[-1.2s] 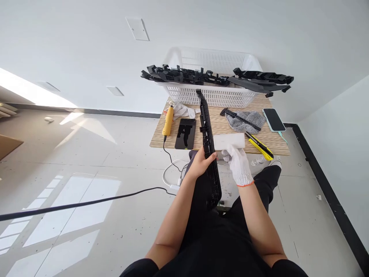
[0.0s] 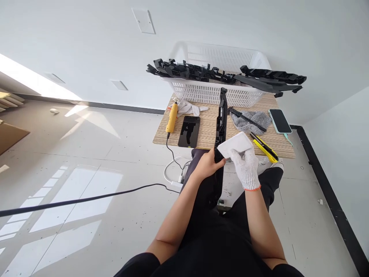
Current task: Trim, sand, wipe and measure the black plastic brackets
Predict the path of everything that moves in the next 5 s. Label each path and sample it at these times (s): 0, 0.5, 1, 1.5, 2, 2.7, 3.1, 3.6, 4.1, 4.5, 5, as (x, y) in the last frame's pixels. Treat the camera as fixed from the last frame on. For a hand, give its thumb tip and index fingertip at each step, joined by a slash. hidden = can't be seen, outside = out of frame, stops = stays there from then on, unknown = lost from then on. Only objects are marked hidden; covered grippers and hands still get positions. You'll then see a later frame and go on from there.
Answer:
long black plastic bracket: (219, 149) (219, 149) (216, 148) (218, 146) (218, 145) (214, 150) (216, 153) (214, 151) (215, 149) (212, 154) (213, 156)
white and grey-green sanding block: (235, 145) (234, 149) (233, 144) (225, 151) (223, 151) (237, 142) (238, 142) (234, 137) (228, 131) (223, 126) (221, 129)
left hand: (225, 159)/(222, 148) (225, 160)/(222, 149) (223, 158)/(221, 151) (224, 161)/(222, 152) (224, 160)/(223, 155) (223, 157)/(219, 152) (224, 155)/(220, 152) (212, 143)/(216, 149) (214, 144)/(219, 151) (213, 140)/(213, 143) (215, 143)/(214, 146)
right hand: (230, 149)/(234, 142) (227, 150)/(239, 154) (225, 151)/(231, 144) (219, 156)/(223, 148) (216, 157)/(220, 149) (227, 152)/(231, 146) (232, 146)/(237, 141) (239, 128)/(235, 134) unknown

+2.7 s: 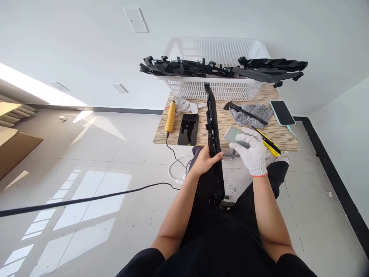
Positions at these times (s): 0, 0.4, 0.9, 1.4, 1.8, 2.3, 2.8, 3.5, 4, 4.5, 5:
long black plastic bracket: (214, 146) (217, 149) (214, 147) (215, 145) (213, 151) stops
white and grey-green sanding block: (238, 137) (239, 137) (234, 132) (228, 127) (223, 122) (221, 124) (219, 126) (213, 133) stops
left hand: (223, 153)/(220, 148) (225, 151)/(221, 148) (212, 140)/(217, 145) (214, 140)/(220, 147) (213, 136)/(213, 140) (215, 140)/(214, 143) (215, 140)/(214, 142) (217, 144)/(213, 145) stops
right hand: (228, 148)/(232, 142) (233, 142)/(238, 136) (239, 122)/(236, 129) unknown

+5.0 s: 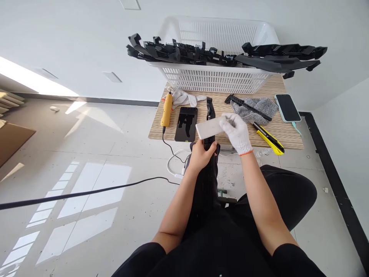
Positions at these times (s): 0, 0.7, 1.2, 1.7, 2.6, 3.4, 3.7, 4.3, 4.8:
white and grey-green sanding block: (210, 128) (218, 123) (214, 127) (215, 125) (210, 127) (215, 128) (220, 121) (216, 125) (217, 122)
right hand: (222, 119)/(224, 115) (227, 116)/(227, 114) (224, 120)/(226, 113) (215, 134)/(217, 119) (223, 122)/(223, 109) (222, 129)/(222, 118) (223, 127)/(224, 120) (224, 123)/(224, 119) (224, 123)/(223, 120)

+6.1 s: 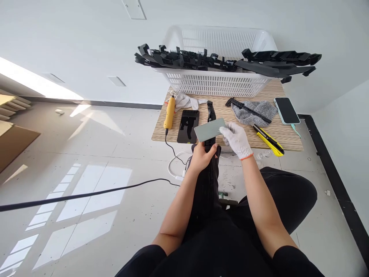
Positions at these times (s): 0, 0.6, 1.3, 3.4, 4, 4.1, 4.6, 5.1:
long black plastic bracket: (210, 152) (210, 152) (211, 152) (191, 147) (212, 100) (209, 99) (214, 98) (214, 97)
white and grey-green sanding block: (210, 130) (219, 123) (217, 125) (228, 112) stops
yellow corded rotary tool: (170, 112) (170, 112) (170, 112) (170, 112) (168, 112) (170, 112) (143, 111) (151, 108)
left hand: (217, 144)/(212, 144) (217, 144)/(213, 144) (217, 144)/(212, 143) (174, 113)/(170, 119) (174, 122)/(162, 115) (173, 122)/(166, 116) (146, 117)/(151, 122) (144, 112)/(158, 118)
right hand: (222, 125)/(226, 129) (224, 123)/(229, 128) (223, 124)/(228, 129) (218, 191)/(216, 183) (240, 100)/(243, 106) (236, 96)/(239, 102) (247, 93)/(244, 96) (245, 94)/(243, 98)

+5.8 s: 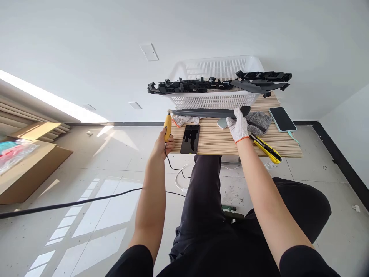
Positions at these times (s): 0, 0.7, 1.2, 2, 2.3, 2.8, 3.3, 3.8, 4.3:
yellow corded rotary tool: (167, 129) (170, 129) (172, 129) (181, 129) (191, 131) (208, 130) (214, 130) (175, 124) (169, 131)
left hand: (166, 126)/(168, 135) (168, 126)/(170, 135) (172, 127)/(173, 137) (181, 130)/(180, 141) (192, 132)/(189, 144) (209, 135)/(203, 148) (215, 134)/(209, 147) (173, 124)/(178, 137) (170, 133)/(169, 141)

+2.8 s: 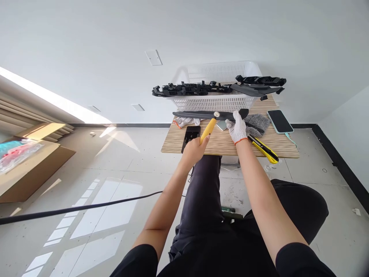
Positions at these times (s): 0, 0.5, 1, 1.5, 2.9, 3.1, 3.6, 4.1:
long black plastic bracket: (211, 115) (211, 115) (210, 116) (211, 115) (203, 139) (205, 141) (203, 146) (204, 146)
white and grey-green sanding block: (222, 125) (222, 125) (222, 125) (222, 125) (222, 125) (222, 125) (210, 121) (209, 121)
yellow corded rotary tool: (208, 131) (214, 130) (176, 125) (171, 132) (167, 138) stops
yellow and black utility knife: (265, 151) (265, 151) (265, 151) (265, 151) (263, 148) (246, 148) (226, 147) (258, 132)
black caliper: (253, 128) (253, 128) (253, 128) (253, 128) (253, 128) (247, 128) (229, 126) (228, 127)
grey wiping cloth: (258, 124) (258, 124) (258, 124) (258, 124) (258, 124) (247, 130) (229, 133) (226, 135)
left hand: (209, 135)/(203, 148) (215, 135)/(209, 147) (175, 125)/(180, 137) (172, 134)/(170, 141) (214, 168)/(215, 160) (216, 169)/(219, 163) (216, 178)/(218, 170) (217, 177)/(219, 172)
right hand: (235, 110)/(235, 113) (236, 108)/(234, 114) (234, 110)/(235, 114) (235, 111)/(235, 114) (264, 152)/(272, 145) (246, 149)/(251, 143) (224, 149)/(227, 141) (257, 135)/(260, 130)

